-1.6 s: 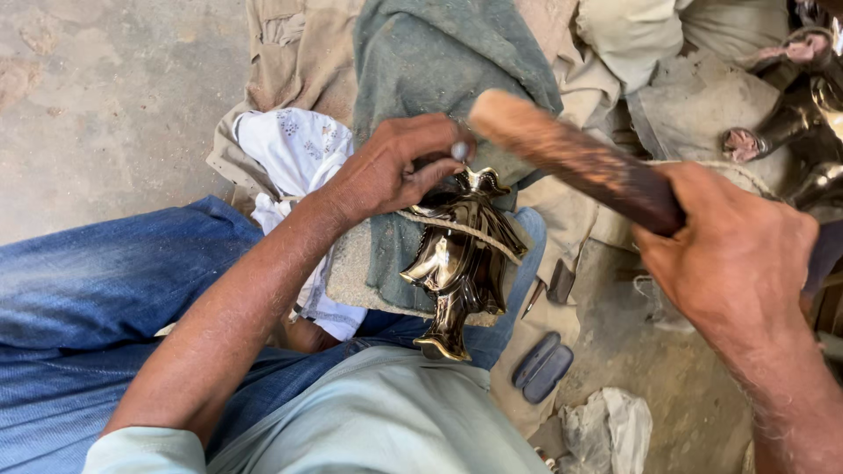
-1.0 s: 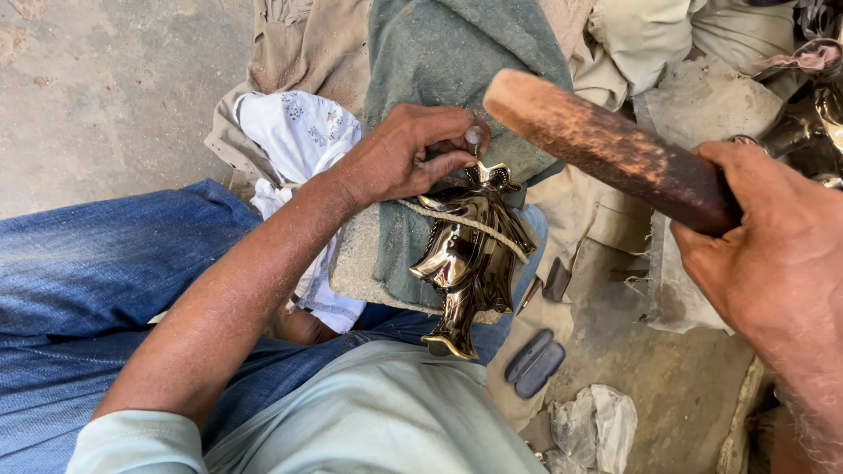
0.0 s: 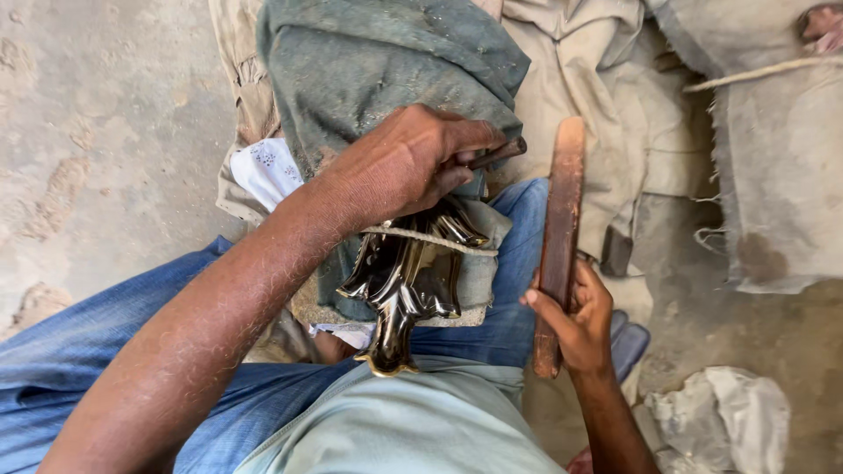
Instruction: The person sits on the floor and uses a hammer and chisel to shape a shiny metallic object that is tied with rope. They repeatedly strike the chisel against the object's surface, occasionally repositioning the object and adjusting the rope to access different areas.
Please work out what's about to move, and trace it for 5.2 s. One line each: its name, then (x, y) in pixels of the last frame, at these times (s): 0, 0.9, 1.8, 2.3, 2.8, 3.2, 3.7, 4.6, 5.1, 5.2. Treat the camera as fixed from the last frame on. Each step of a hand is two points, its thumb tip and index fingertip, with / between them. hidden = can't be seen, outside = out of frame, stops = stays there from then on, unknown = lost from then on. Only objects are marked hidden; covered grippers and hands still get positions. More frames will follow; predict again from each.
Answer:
wooden mallet stick: (558, 248) (495, 351) (481, 335) (625, 272) (595, 254) (618, 214) (579, 256) (577, 296) (557, 258) (601, 259)
small metal chisel: (487, 157) hidden (486, 187) (498, 189) (501, 192) (496, 175) (502, 190) (488, 192) (493, 198) (490, 202)
left hand: (472, 180)/(500, 137) (486, 313)/(539, 272) (475, 205)/(501, 172) (487, 196)/(524, 172) (482, 183)/(523, 178) (472, 191)/(506, 153) (475, 186)/(513, 170) (462, 208)/(490, 185) (473, 209)/(518, 183) (467, 210)/(515, 188)
right hand: (531, 295)/(544, 258) (500, 355)/(514, 323) (474, 359)/(491, 309) (546, 315)/(573, 291) (521, 288)/(538, 271) (555, 255)/(571, 230) (527, 289)/(539, 265) (511, 321)/(525, 306) (525, 299)/(564, 262) (535, 293)/(574, 272)

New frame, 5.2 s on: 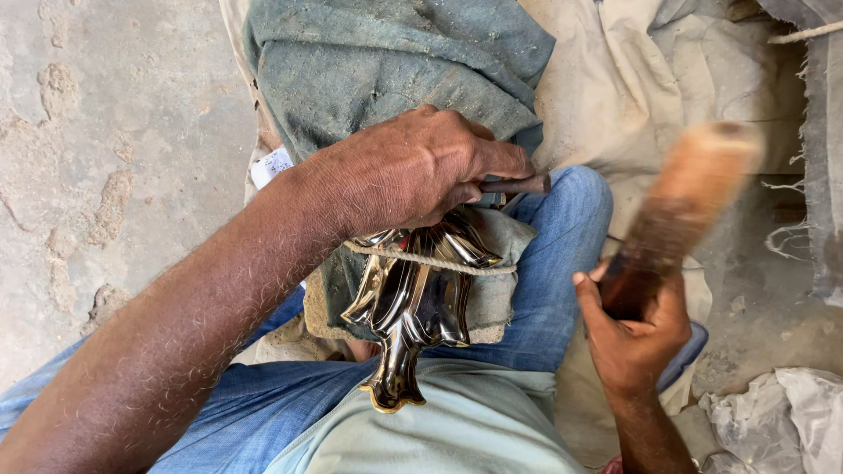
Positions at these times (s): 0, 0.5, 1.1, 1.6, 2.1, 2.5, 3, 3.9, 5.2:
wooden mallet stick: (665, 230) (712, 149) (542, 86) (511, 57) (766, 38) (715, 111) (621, 242) (649, 287) (717, 190)
small metal chisel: (503, 186) (497, 169) (448, 145) (418, 142) (443, 137) (472, 142) (507, 184) (510, 192) (489, 172)
left hand: (477, 197)/(531, 165) (479, 189)/(516, 143) (448, 181)/(447, 118) (433, 180)/(409, 135) (449, 174)/(443, 118) (457, 183)/(473, 113) (474, 182)/(524, 158) (490, 175)/(548, 168) (472, 191)/(509, 146)
right hand: (583, 273)/(630, 247) (615, 230)/(647, 184) (614, 140)/(582, 53) (592, 88)/(545, 28) (666, 98)/(683, 99) (630, 211)/(640, 168) (596, 299)/(606, 269) (572, 333)/(597, 308) (638, 260)/(692, 213)

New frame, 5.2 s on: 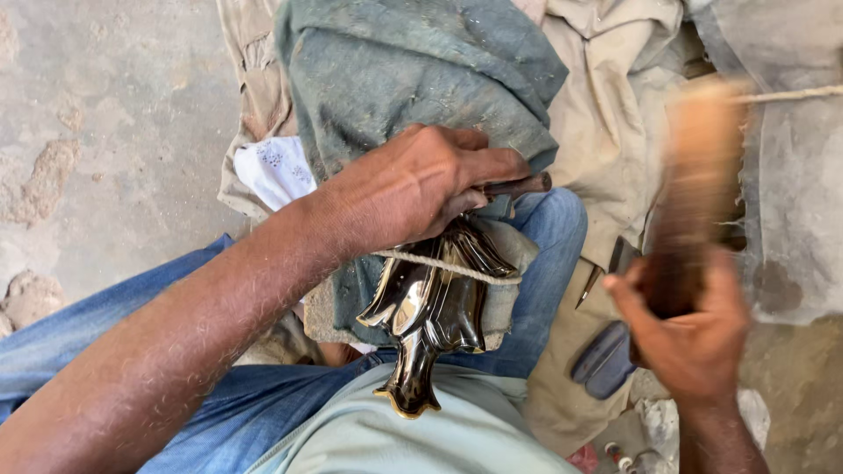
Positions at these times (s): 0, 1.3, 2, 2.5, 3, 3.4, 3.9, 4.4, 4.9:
wooden mallet stick: (685, 224) outside (714, 83) (648, 192) (682, 253) (705, 195) (668, 158) outside (737, 12)
small metal chisel: (506, 188) (427, 145) (474, 150) (493, 163) (494, 173) (490, 168) (484, 152) (437, 138) (422, 142)
left hand: (487, 204)/(527, 167) (445, 179)/(424, 142) (462, 187)/(479, 124) (476, 180)/(501, 143) (483, 199)/(509, 142) (475, 191)/(505, 138) (472, 184)/(489, 130) (448, 175)/(431, 125) (442, 175)/(416, 147)
right hand: (616, 278)/(662, 242) (609, 60)/(632, 39) (649, 163)/(663, 113) (629, 254)/(640, 219) (616, 299)/(636, 284) (650, 284)/(693, 212) (706, 215)/(713, 155) (690, 57)/(692, 2) (669, 41)/(652, 9)

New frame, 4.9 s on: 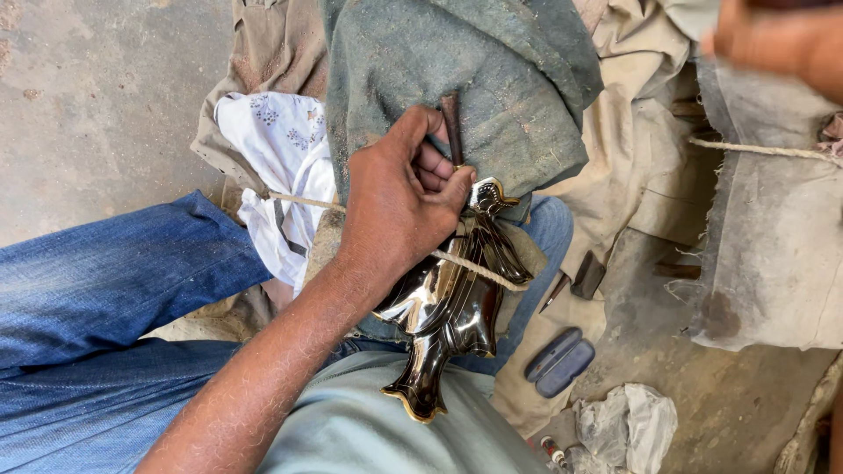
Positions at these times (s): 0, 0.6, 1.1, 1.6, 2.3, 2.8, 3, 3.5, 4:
wooden mallet stick: (751, 86) (760, 144) (796, 146) (706, 216) (652, 224) outside (639, 65) outside (756, 156)
small metal chisel: (454, 138) (509, 152) (514, 174) (498, 158) (493, 172) (469, 139) (462, 139) (470, 139) (519, 149)
left hand: (467, 175)/(447, 142) (492, 187)/(521, 119) (491, 200)/(524, 150) (489, 191)/(502, 133) (483, 195)/(493, 158) (472, 171)/(463, 130) (472, 169)/(458, 128) (472, 176)/(463, 140) (493, 174)/(521, 135)
right hand: (681, 94)/(669, 61) (687, 229)/(706, 172) (660, 255)/(687, 217) (669, 300)/(724, 232) (682, 287)/(697, 188) (673, 147)/(713, 63) (698, 131)/(726, 47) (747, 78)/(745, 3) (672, 237)/(688, 179)

